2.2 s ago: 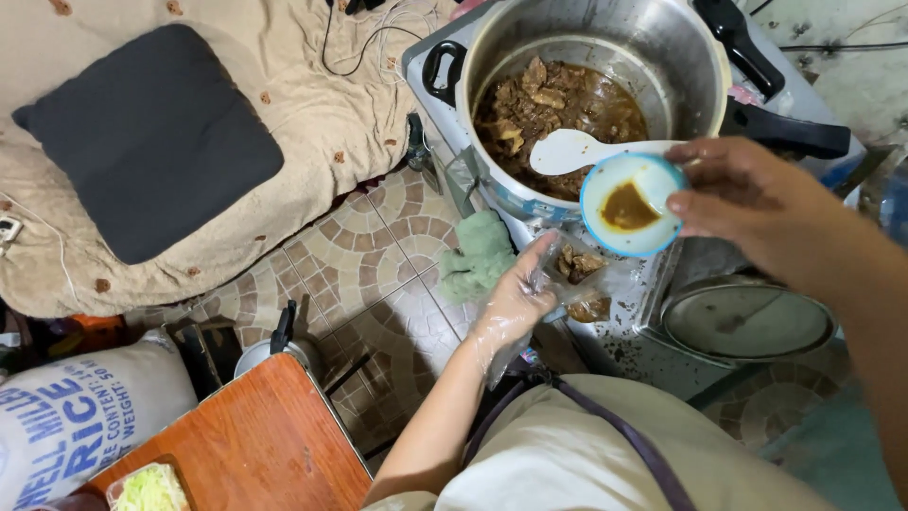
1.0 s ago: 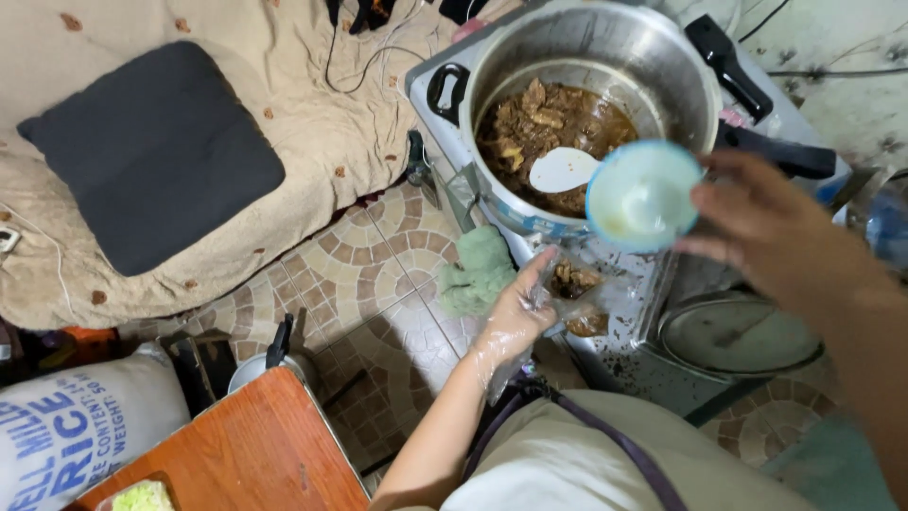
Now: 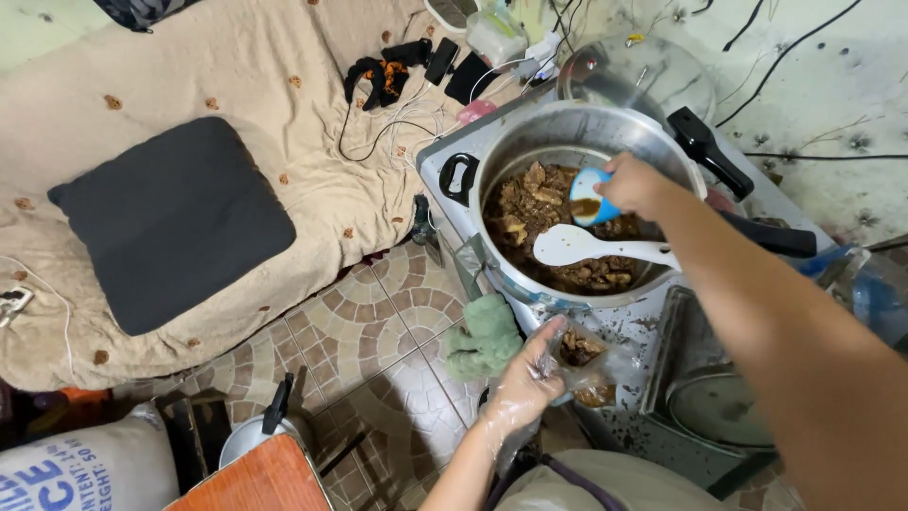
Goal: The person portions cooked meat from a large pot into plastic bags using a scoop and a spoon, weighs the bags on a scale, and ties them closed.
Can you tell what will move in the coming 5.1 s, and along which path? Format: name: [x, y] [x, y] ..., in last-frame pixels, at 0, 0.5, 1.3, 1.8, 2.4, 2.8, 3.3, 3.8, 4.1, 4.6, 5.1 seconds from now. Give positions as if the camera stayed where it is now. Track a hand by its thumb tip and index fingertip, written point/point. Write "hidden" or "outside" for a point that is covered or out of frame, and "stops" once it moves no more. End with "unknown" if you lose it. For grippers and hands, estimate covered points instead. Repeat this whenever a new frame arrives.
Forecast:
small blue plastic cup: [594, 197] [608, 197] [610, 317] [612, 225] [524, 209] stops
clear plastic bag of meat: [585, 365] [587, 363] [583, 363] [584, 367] [580, 368] [600, 371] [688, 391] [749, 428] [778, 477] [797, 442] [806, 459]
left hand: [562, 387]/[563, 316] [556, 379]/[561, 313] [555, 372]/[558, 312] [554, 380]/[558, 316] [551, 382]/[557, 321] [564, 383]/[558, 331] [665, 376]/[667, 348] [788, 457]/[740, 323] [816, 447]/[787, 402] [807, 399]/[787, 416] [864, 404]/[809, 383]
right hand: [596, 189]/[609, 172] [639, 199]/[640, 180] [624, 376]/[618, 326] [638, 239]/[637, 206] [602, 372]/[604, 327] [642, 367]/[628, 353] [731, 383]/[704, 346] [767, 387]/[728, 396] [784, 400]/[732, 412] [828, 333]/[795, 326] [789, 344]/[793, 376]

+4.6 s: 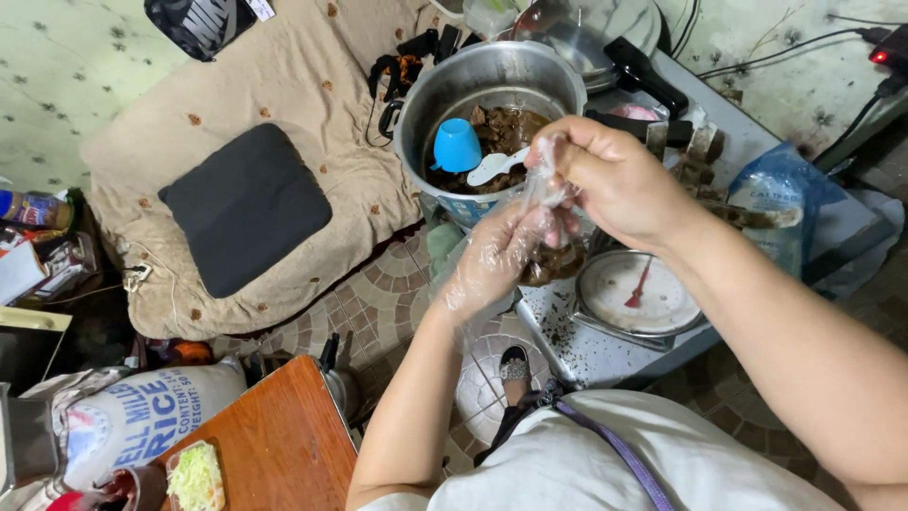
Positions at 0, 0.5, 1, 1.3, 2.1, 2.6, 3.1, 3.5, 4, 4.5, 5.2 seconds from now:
clear plastic bag of meat: [552, 248] [562, 263] [568, 249] [544, 218] [502, 253] [507, 230] [513, 211] [514, 223] [490, 221] [520, 252] [541, 281]
left hand: [552, 212]/[564, 239] [553, 193]/[581, 212] [591, 224]/[587, 217] [536, 226]/[532, 213] [489, 257]/[492, 252] [506, 241]/[499, 238] [504, 235]/[500, 225] [511, 215]/[506, 202] [465, 166]/[482, 154] [516, 228]/[514, 224] [541, 263]/[541, 250]
right hand: [553, 155]/[524, 151] [542, 174]/[553, 202] [530, 195]/[549, 209] [552, 221]/[542, 223] [480, 285]/[473, 281] [512, 263]/[505, 264] [524, 226]/[518, 230] [495, 196]/[492, 200] [489, 157]/[479, 116] [525, 228]/[515, 174] [550, 271]/[557, 235]

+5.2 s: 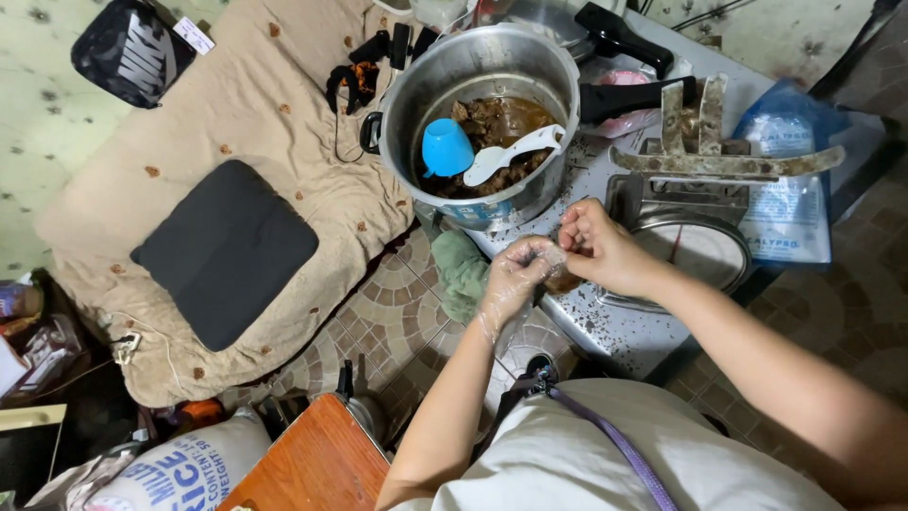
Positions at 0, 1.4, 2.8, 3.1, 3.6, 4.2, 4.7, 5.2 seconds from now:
clear plastic bag of meat: [559, 274] [548, 253] [534, 276] [533, 286] [540, 300] [546, 292] [539, 280] [543, 270]
left hand: [556, 257]/[554, 243] [546, 257]/[543, 270] [529, 233]/[538, 239] [535, 248]/[525, 240] [538, 280]/[538, 270] [532, 266]/[534, 272] [545, 279]/[541, 278] [538, 247]/[535, 251]
right hand: [565, 262]/[566, 223] [539, 288]/[530, 290] [517, 206]/[513, 197] [517, 234]/[513, 220] [537, 225]/[536, 214] [546, 252]/[545, 249] [543, 258]/[537, 256] [544, 248]/[538, 250]

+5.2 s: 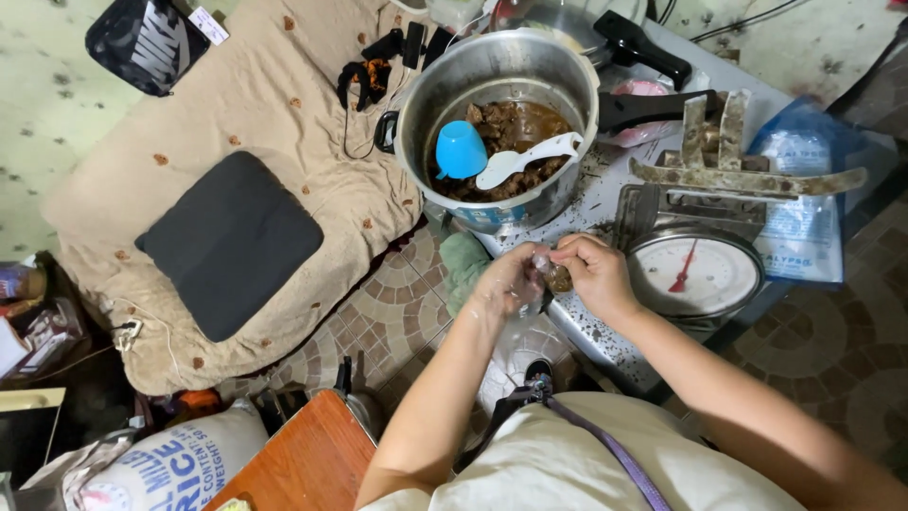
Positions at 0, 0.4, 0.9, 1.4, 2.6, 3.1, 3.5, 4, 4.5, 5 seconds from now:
clear plastic bag of meat: [555, 275] [550, 272] [541, 271] [542, 279] [536, 294] [542, 279] [633, 221] [790, 301] [774, 127] [752, 131]
left hand: [552, 252]/[548, 256] [552, 258]/[559, 251] [544, 270]/[545, 259] [537, 274]/[542, 266] [543, 277]/[542, 274] [538, 257]/[541, 254] [615, 210]/[633, 206] outside [439, 297]/[429, 274] [408, 348]/[421, 339]
right hand: [557, 253]/[551, 256] [559, 260]/[550, 259] [554, 266]/[557, 237] [542, 281]/[544, 253] [535, 264]/[543, 242] [534, 245]/[540, 239] [608, 247]/[622, 163] [824, 216]/[746, 226] [812, 78]/[798, 87] [800, 81]/[793, 92]

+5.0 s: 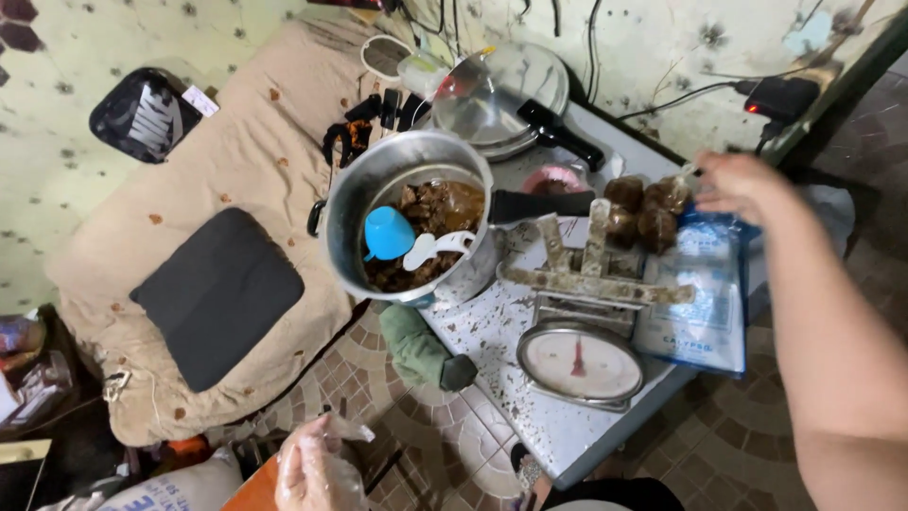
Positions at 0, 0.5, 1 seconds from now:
left hand: [308, 435]/[327, 423] outside/[424, 504] outside

